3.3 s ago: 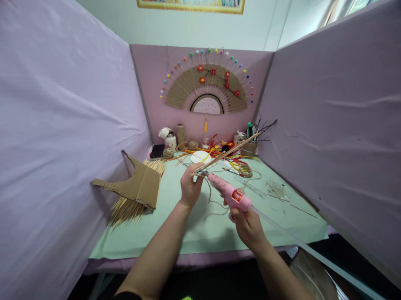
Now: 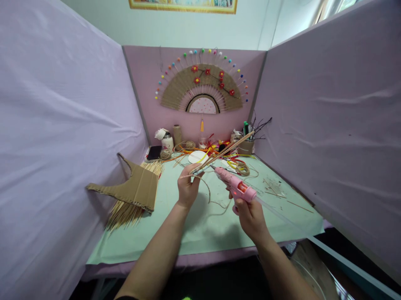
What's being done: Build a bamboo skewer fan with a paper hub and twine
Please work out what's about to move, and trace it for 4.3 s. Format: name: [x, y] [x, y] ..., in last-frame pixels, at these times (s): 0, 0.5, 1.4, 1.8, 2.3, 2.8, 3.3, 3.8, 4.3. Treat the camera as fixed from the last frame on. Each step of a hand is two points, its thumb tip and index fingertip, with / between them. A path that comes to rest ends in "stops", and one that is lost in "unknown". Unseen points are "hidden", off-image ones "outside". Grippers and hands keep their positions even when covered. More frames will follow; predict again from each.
semicircular paper hub with bamboo skewers: [200, 171] [196, 167] [197, 166] [199, 166] [199, 167] [199, 167] [199, 168] [192, 158] [197, 165]
pink hot glue gun: [237, 187] [259, 174] [279, 193] stops
strand of jute twine: [209, 192] [201, 192] [201, 177] [207, 165] [208, 162] [209, 161] [209, 160] [209, 165] [207, 163]
left hand: [202, 172]/[200, 166] [198, 170]/[195, 164] [198, 170]/[196, 165] [199, 170]/[197, 165] [199, 170]/[198, 165] [199, 171]/[197, 165] [199, 170]/[197, 164] [192, 161]/[187, 157] [196, 172]/[195, 165]
right hand: [233, 195]/[228, 196] [256, 179]/[258, 180] [201, 177]/[202, 177] [208, 165]/[205, 166] [210, 162]/[207, 163] [210, 160]/[209, 163] [210, 160]/[211, 163] [216, 165]/[216, 159] [199, 184]/[198, 172]

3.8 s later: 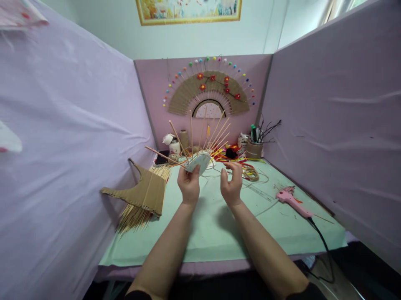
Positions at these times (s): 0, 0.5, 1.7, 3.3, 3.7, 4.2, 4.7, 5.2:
semicircular paper hub with bamboo skewers: [198, 163] [204, 170] [208, 172] [207, 170] [195, 166] [194, 167] [189, 167] [194, 164]
strand of jute twine: [216, 169] [214, 167] hidden [218, 169] [217, 180] [213, 178] [216, 180] [214, 187]
left hand: [199, 165]/[193, 161] [203, 176]/[202, 170] [207, 179]/[207, 171] [205, 174]/[202, 169] [192, 166]/[185, 162] [194, 168]/[187, 162] [189, 168]/[183, 166] [193, 167]/[185, 163]
right hand: [223, 169]/[223, 164] [206, 189]/[204, 177] [210, 187]/[210, 177] [213, 188]/[216, 177] [225, 174]/[223, 172] [213, 178]/[213, 177] [218, 184]/[217, 183] [233, 185]/[231, 178]

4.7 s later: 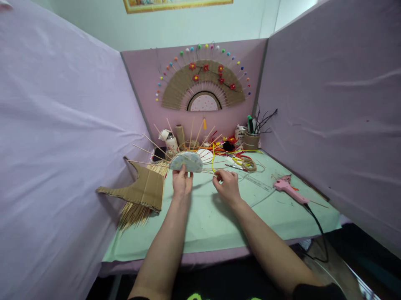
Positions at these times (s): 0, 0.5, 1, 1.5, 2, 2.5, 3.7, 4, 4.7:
semicircular paper hub with bamboo skewers: [186, 163] [191, 159] [194, 160] [197, 162] [206, 168] [208, 170] stops
pink hot glue gun: [289, 189] [289, 189] [287, 186] [304, 162] [239, 185] stops
strand of jute twine: [213, 174] [211, 180] [214, 185] [212, 186] [213, 185] [215, 187] stops
left hand: [186, 163]/[179, 161] [190, 162]/[182, 158] [192, 163]/[184, 160] [199, 165]/[189, 158] [208, 171]/[200, 167] [211, 173]/[204, 169] stops
right hand: [215, 177]/[214, 176] [230, 178]/[228, 171] [286, 191]/[293, 189] [293, 167]/[289, 164] [242, 191]/[234, 191] [241, 191]/[234, 192] [241, 191]/[236, 194] stops

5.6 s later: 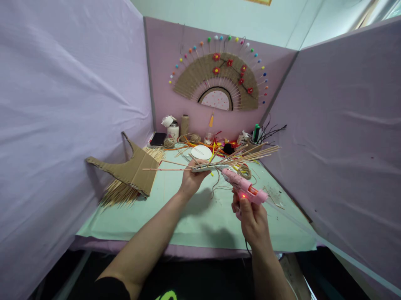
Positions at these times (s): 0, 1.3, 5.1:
semicircular paper hub with bamboo skewers: [210, 167] [209, 166] [205, 159]
pink hot glue gun: [243, 187] [254, 183] hidden
left hand: [213, 170]/[205, 166] [213, 169]/[206, 165] [206, 164]/[196, 156]
right hand: [240, 196]/[233, 200] [243, 195]/[237, 193] unknown

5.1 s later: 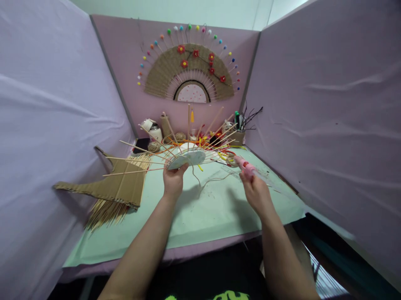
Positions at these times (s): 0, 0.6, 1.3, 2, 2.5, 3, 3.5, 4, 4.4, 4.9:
strand of jute twine: [199, 182] [197, 180] [190, 146] [197, 147] [198, 148] [199, 148] [199, 148] [220, 179] stops

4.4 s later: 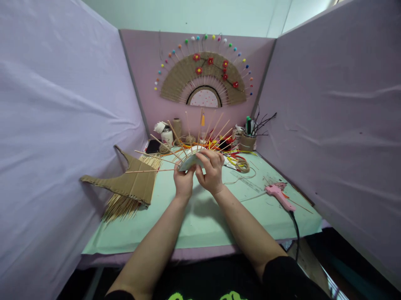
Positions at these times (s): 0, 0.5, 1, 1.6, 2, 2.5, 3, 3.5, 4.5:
strand of jute twine: [231, 183] [231, 183] [231, 183] [231, 183] [231, 184] [231, 183] [231, 182] [231, 183] [214, 164]
right hand: [198, 166]/[194, 153] [198, 166]/[194, 155] [197, 165]/[196, 156] [199, 165]/[199, 153] [193, 169]/[191, 158] [202, 164]/[209, 150] [204, 161]/[204, 149] [205, 160]/[205, 149] [216, 163]/[218, 158]

